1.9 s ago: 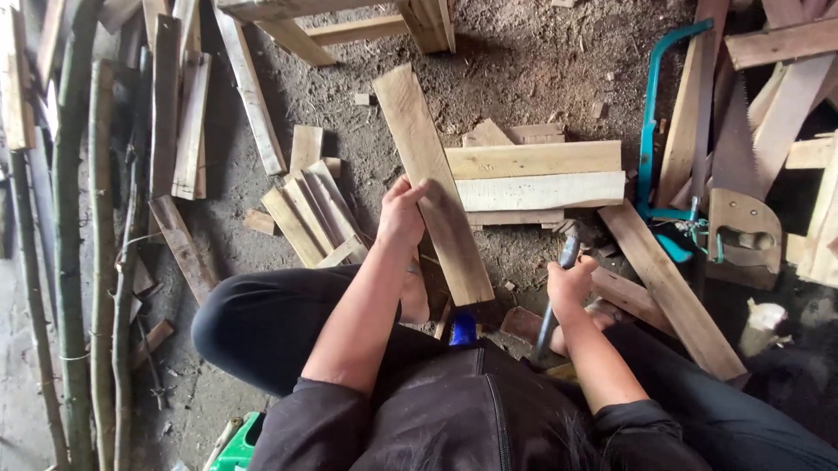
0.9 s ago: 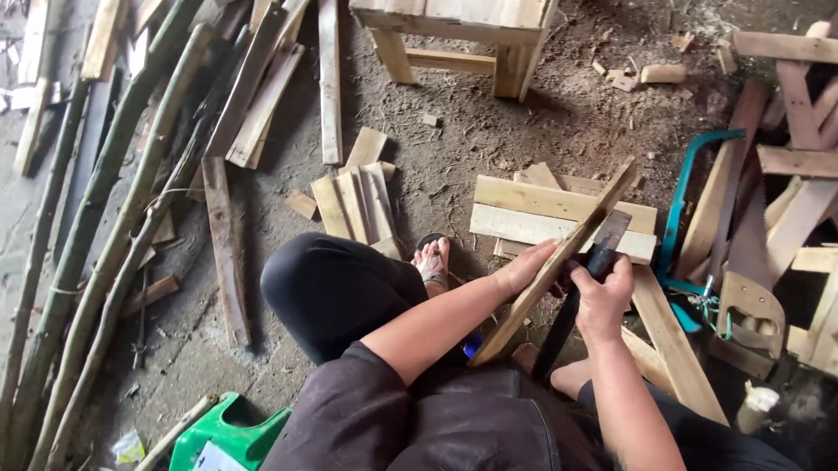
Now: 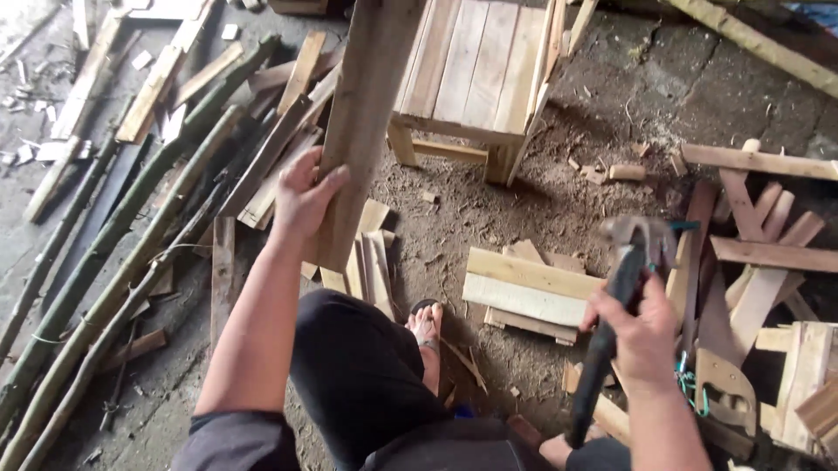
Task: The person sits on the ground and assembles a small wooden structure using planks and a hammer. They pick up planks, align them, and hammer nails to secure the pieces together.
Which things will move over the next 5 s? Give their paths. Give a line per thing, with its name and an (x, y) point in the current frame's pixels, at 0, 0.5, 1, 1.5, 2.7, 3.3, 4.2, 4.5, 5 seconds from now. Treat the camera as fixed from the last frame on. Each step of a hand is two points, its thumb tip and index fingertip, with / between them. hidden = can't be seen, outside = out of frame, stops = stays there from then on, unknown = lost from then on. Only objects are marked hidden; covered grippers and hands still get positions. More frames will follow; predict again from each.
brown wooden plank: (363, 118) (386, 143) (376, 118) (372, 110) (388, 124) (389, 124) (412, 164) (475, 223) (573, 283)
claw hammer with black handle: (613, 321) (464, 241) (396, 67) (390, 70) (357, 79) (341, 79) (416, 222) outside hidden
left hand: (344, 177)/(333, 150) (373, 154)/(372, 159) (367, 137)/(363, 141) (369, 128)/(365, 138) (386, 133)/(381, 147) (384, 137)/(379, 149) (395, 209)/(428, 184) (469, 308)/(495, 256) (500, 377)/(553, 291)
right hand: (597, 299)/(610, 280) (534, 306)/(538, 302) (458, 142)/(466, 115) (450, 119)/(456, 88) (421, 117)/(420, 88) (415, 123)/(411, 93) (512, 255)/(509, 233) (547, 340)/(578, 278) (573, 442)/(590, 383)

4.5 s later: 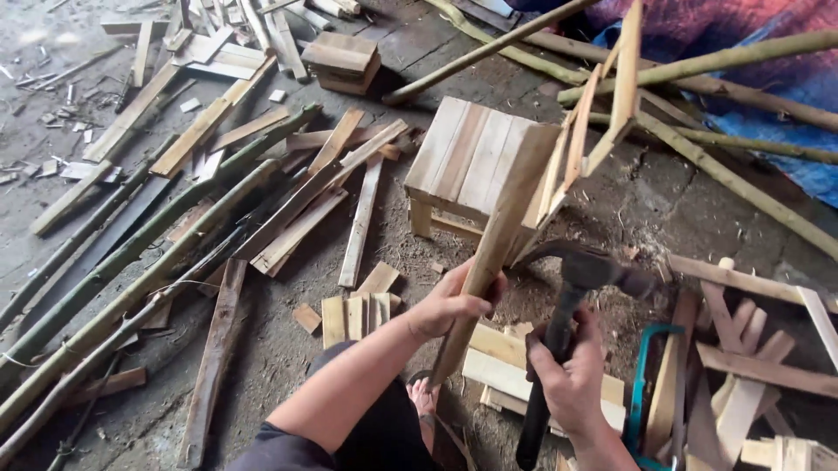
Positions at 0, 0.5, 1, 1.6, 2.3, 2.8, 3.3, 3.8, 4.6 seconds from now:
brown wooden plank: (495, 249) (559, 304) (567, 367) (564, 278) (570, 265) (572, 256) (573, 266) (538, 277) (579, 359)
claw hammer with black handle: (555, 351) (572, 444) outside outside outside outside outside stops
left hand: (485, 309)/(505, 276) (497, 374)/(544, 309) (488, 386)/(547, 343) (531, 323)/(548, 273) (542, 302)/(540, 256) (553, 296)/(542, 259) (560, 300)/(551, 264) (536, 268)/(544, 306) (508, 346)/(531, 398)
right hand: (536, 348)/(562, 303) (550, 434)/(565, 391) outside/(573, 435) (531, 461)/(529, 445) (512, 381)/(517, 381) (490, 388)/(492, 393) (486, 401)/(485, 403) (494, 375)/(485, 363) (733, 353)/(737, 346)

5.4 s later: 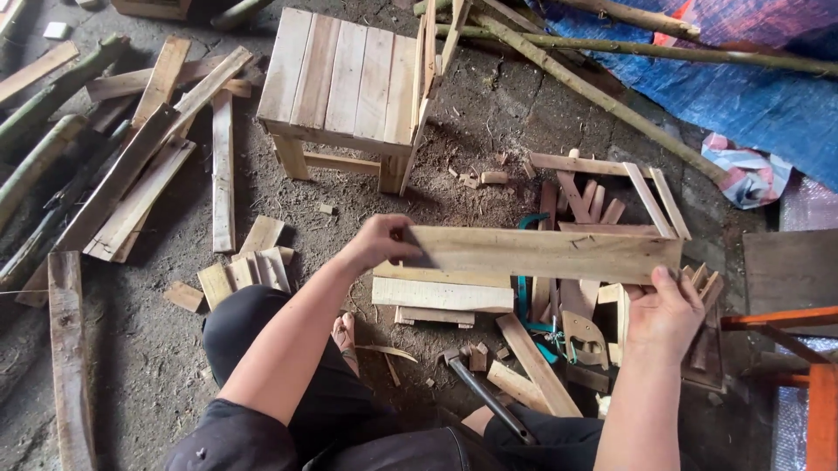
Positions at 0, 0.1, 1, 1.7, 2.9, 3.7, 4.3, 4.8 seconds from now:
brown wooden plank: (541, 254) (529, 244) (501, 243) (465, 223) (458, 224) (457, 229) (450, 240) (448, 249)
left hand: (414, 251)/(418, 234) (408, 228)/(409, 218) (388, 204)/(381, 175) (392, 209)/(385, 198) (390, 214)/(386, 207) (384, 230)/(382, 210) (428, 232)/(428, 235) (432, 249)/(424, 248)
right hand: (663, 272)/(669, 266) (652, 267)/(653, 261) (605, 271)/(618, 260) (538, 224)/(546, 219) (515, 231)/(520, 221) (509, 234)/(517, 225) (503, 239)/(512, 230) (504, 244)/(511, 235)

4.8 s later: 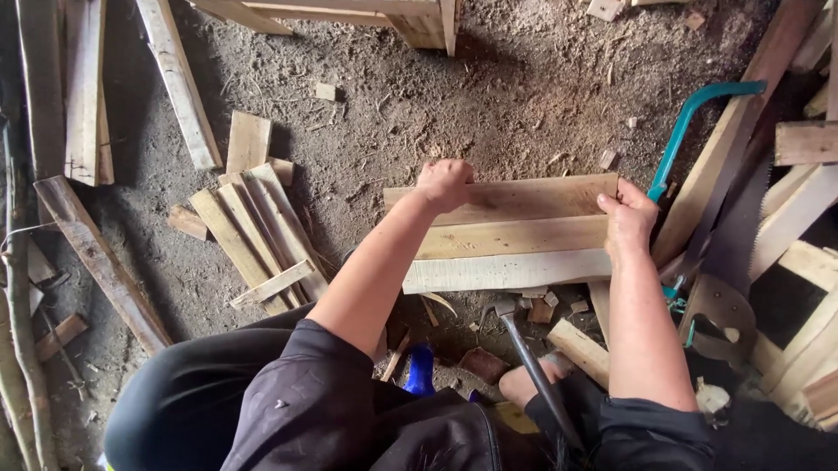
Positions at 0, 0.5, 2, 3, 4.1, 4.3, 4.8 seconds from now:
left hand: (477, 197)/(467, 189) (468, 207)/(470, 180) (462, 198)/(472, 187) (461, 205)/(468, 202) (468, 205)/(476, 207) stops
right hand: (600, 201)/(619, 180) (598, 202)/(617, 177) (484, 212)/(482, 207) (482, 212)/(487, 215) (482, 212)/(484, 216) stops

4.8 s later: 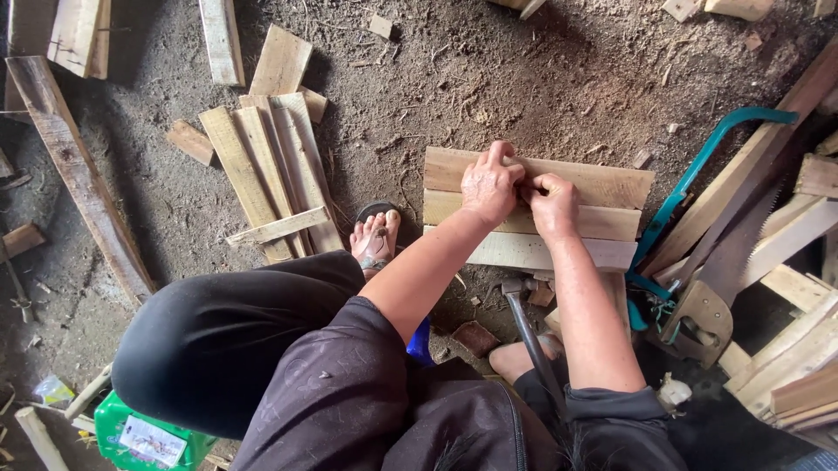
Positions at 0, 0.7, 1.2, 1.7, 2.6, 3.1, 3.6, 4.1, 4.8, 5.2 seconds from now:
claw hammer with black handle: (534, 348) (534, 348) (534, 348) (534, 348) (565, 313) (553, 256) stops
left hand: (510, 184)/(518, 184) (512, 183)/(520, 184) (520, 184)/(523, 184) (526, 184)/(521, 184) (517, 190)/(511, 190) (523, 192)/(516, 189) (523, 189)/(519, 182) (513, 193)/(521, 162) (520, 185)/(532, 162) (518, 187)/(530, 162)
right hand: (530, 193)/(523, 191) (533, 190)/(527, 188) (531, 194)/(529, 193) (532, 190)/(528, 184) (557, 294)/(556, 295) (538, 234)/(552, 248) (538, 234)/(551, 247) (542, 237)/(551, 251) (533, 237)/(544, 251) (534, 238)/(543, 250)

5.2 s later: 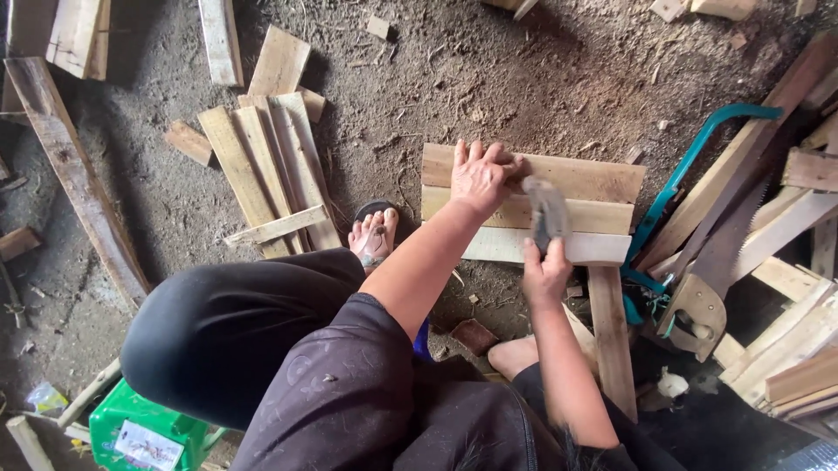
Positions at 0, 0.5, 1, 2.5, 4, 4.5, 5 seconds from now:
brown wooden plank: (533, 173) (531, 170) (531, 173) (519, 174) (515, 162) (522, 169) (524, 103)
claw hammer with black handle: (543, 249) (546, 243) (541, 250) (581, 317) (560, 351) (557, 360) (612, 344)
panel of joined yellow and white planks: (525, 228) (525, 228) (525, 228) (531, 232) (529, 235) (534, 256) (552, 207)
left hand: (510, 185)/(522, 161) (508, 185)/(519, 160) (507, 184)/(518, 159) (462, 199)/(455, 177) (425, 188)/(415, 181) (438, 185)/(430, 185) (418, 136)/(413, 137)
right hand: (527, 233)/(536, 245) (533, 228)/(540, 242) (526, 236)/(535, 243) (567, 312)/(565, 326) (569, 317)/(562, 323) (569, 323)/(563, 333) (618, 313)/(614, 323)

